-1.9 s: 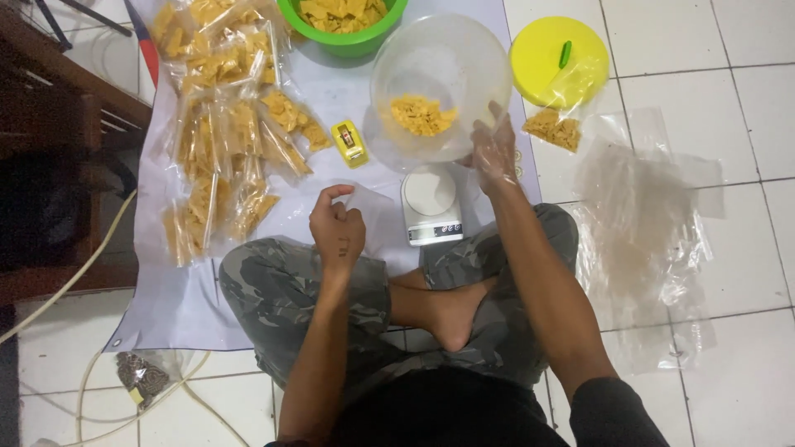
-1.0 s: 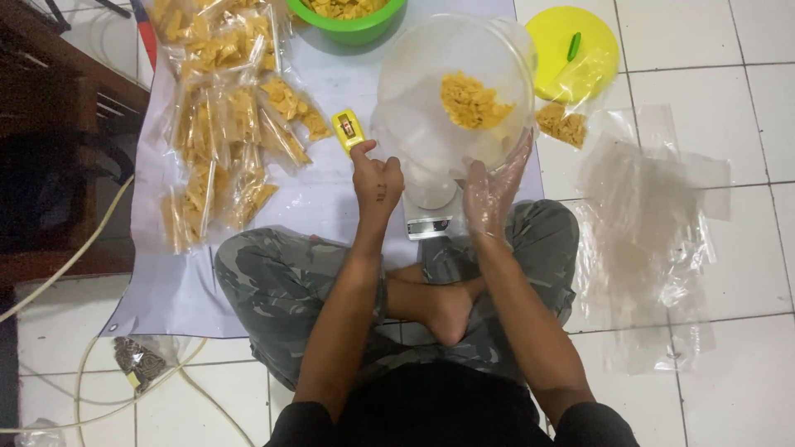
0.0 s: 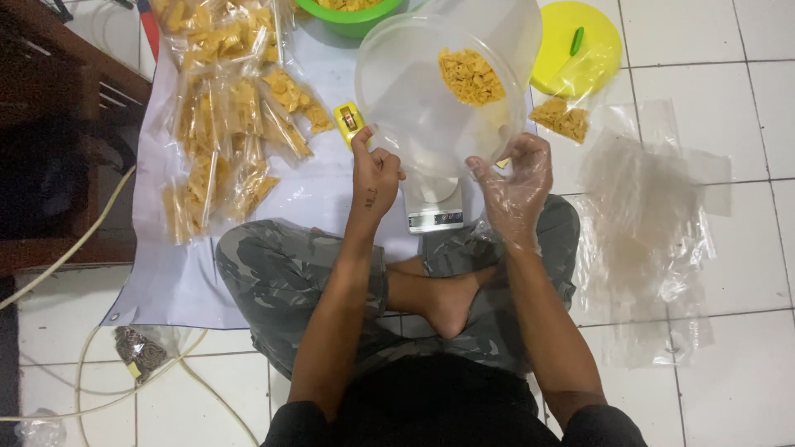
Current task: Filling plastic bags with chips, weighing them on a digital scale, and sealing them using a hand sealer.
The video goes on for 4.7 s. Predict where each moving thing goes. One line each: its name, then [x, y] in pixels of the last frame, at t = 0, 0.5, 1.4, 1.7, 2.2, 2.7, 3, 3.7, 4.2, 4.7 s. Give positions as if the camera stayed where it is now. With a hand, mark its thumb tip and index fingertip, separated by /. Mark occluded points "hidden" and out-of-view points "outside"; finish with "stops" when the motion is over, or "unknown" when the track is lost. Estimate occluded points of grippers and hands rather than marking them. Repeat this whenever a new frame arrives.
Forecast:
clear plastic tub: [447, 82] [464, 79] [479, 82] [475, 84] [466, 90] [463, 88] [463, 86] [463, 83] stops
left hand: [391, 158]/[375, 129] [376, 160]/[367, 127] [385, 156]/[375, 130] [386, 150]/[379, 128] [385, 148]/[379, 127] [384, 145]/[376, 121] [388, 142]/[379, 122] stops
right hand: [468, 157]/[509, 146] [475, 158]/[511, 155] [465, 178]/[496, 184] [450, 184]/[485, 190] [434, 192]/[473, 194] [432, 194]/[470, 196] [434, 196]/[472, 195] [435, 196]/[471, 198] [434, 193]/[471, 195] [431, 195]/[465, 195]

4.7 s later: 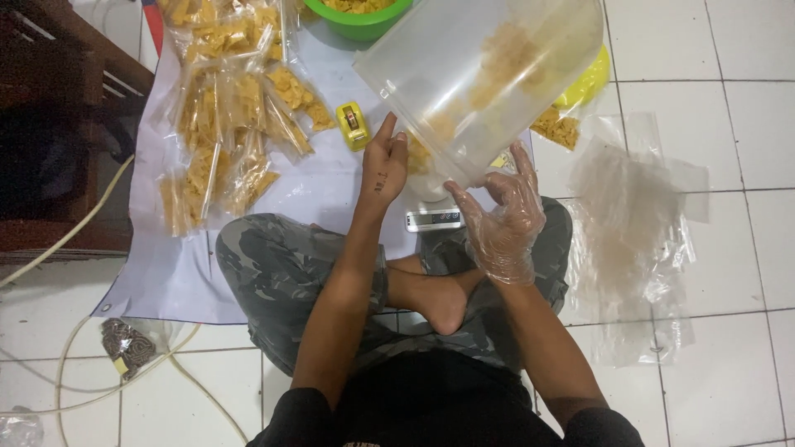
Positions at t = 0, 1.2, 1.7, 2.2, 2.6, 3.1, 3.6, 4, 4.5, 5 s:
clear plastic tub: [479, 72] [480, 73] [476, 74] [473, 76] [491, 71] [471, 56] [469, 36] [455, 43] [459, 55] [459, 55]
small clear plastic chip bag: [424, 166] [425, 176] [424, 178] [422, 179] [421, 177] [378, 170] [354, 192] [358, 186] [369, 172] [404, 185]
left hand: [398, 137]/[390, 115] [398, 138]/[405, 109] [400, 126]/[414, 121] [399, 122]/[406, 113] [395, 136]/[390, 109] [354, 160]/[350, 125] [332, 185]/[326, 161] [336, 184]/[328, 160] [343, 170]/[328, 144] [356, 183]/[338, 155]
right hand: [445, 185]/[479, 185] [448, 187]/[479, 188] [445, 188]/[477, 189] [447, 189]/[480, 188] [456, 164]/[493, 169] [504, 82]/[501, 81] [483, 55]/[480, 56] [461, 69]/[451, 84] [385, 210]/[396, 158] [431, 173]/[424, 174]

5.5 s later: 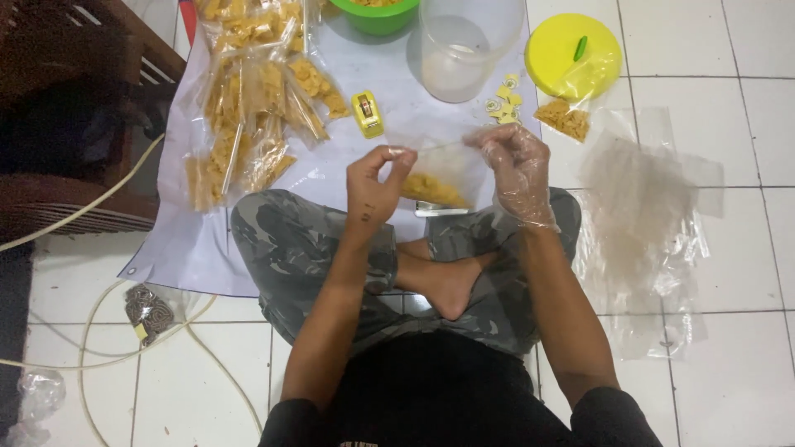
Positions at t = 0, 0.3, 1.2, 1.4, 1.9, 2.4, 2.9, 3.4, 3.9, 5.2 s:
small clear plastic chip bag: [440, 176] [456, 163] [404, 150] [420, 143] [427, 150] [425, 155] [430, 153] [429, 154] [434, 158] [430, 151]
left hand: [414, 158]/[415, 155] [438, 163]/[427, 152] [380, 112]/[379, 110] [380, 113]/[379, 108] [383, 120]/[385, 114] [391, 142]/[394, 133] [389, 139]/[401, 130] [388, 150]/[404, 134] [393, 137]/[406, 130] [393, 139]/[398, 114]
right hand: [485, 143]/[480, 147] [518, 133]/[504, 136] [450, 147]/[446, 142] [463, 122]/[455, 126] [475, 117]/[472, 109] [476, 133]/[473, 132] [470, 128]/[466, 122] [478, 139]/[472, 131] [475, 129]/[470, 120] [474, 133]/[472, 112]

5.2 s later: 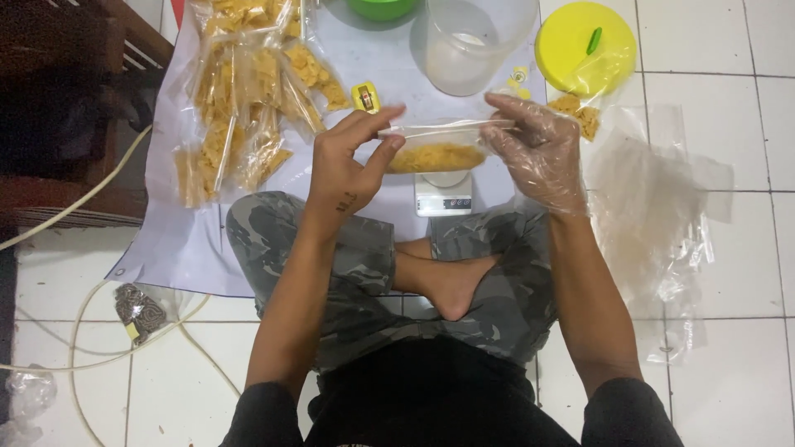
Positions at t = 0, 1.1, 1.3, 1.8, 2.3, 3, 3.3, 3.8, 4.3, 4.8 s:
small clear plastic chip bag: [439, 149] [435, 162] [431, 154] [465, 156] [485, 134] [469, 145] [468, 148] [467, 149] stops
yellow tape dispenser: [366, 99] [366, 99] [366, 99] [366, 99] [366, 99] [366, 103] [375, 100] [390, 93] [389, 92] [378, 98]
left hand: [399, 136]/[405, 109] [409, 130]/[413, 132] [419, 142]/[423, 150] [322, 209]/[294, 196] [364, 132]/[353, 138] [360, 117]/[366, 128] [368, 118]/[369, 126] [377, 113]/[376, 123] [375, 118]/[377, 132] [375, 131]/[380, 140]
right hand: [487, 129]/[486, 106] [473, 139]/[480, 139] [449, 163]/[434, 147] [484, 148]/[480, 147] [505, 140]/[500, 137] [485, 146]/[480, 145] [484, 148]/[479, 148] [485, 148]/[480, 148] [484, 152]/[479, 153] [485, 155]/[478, 155]

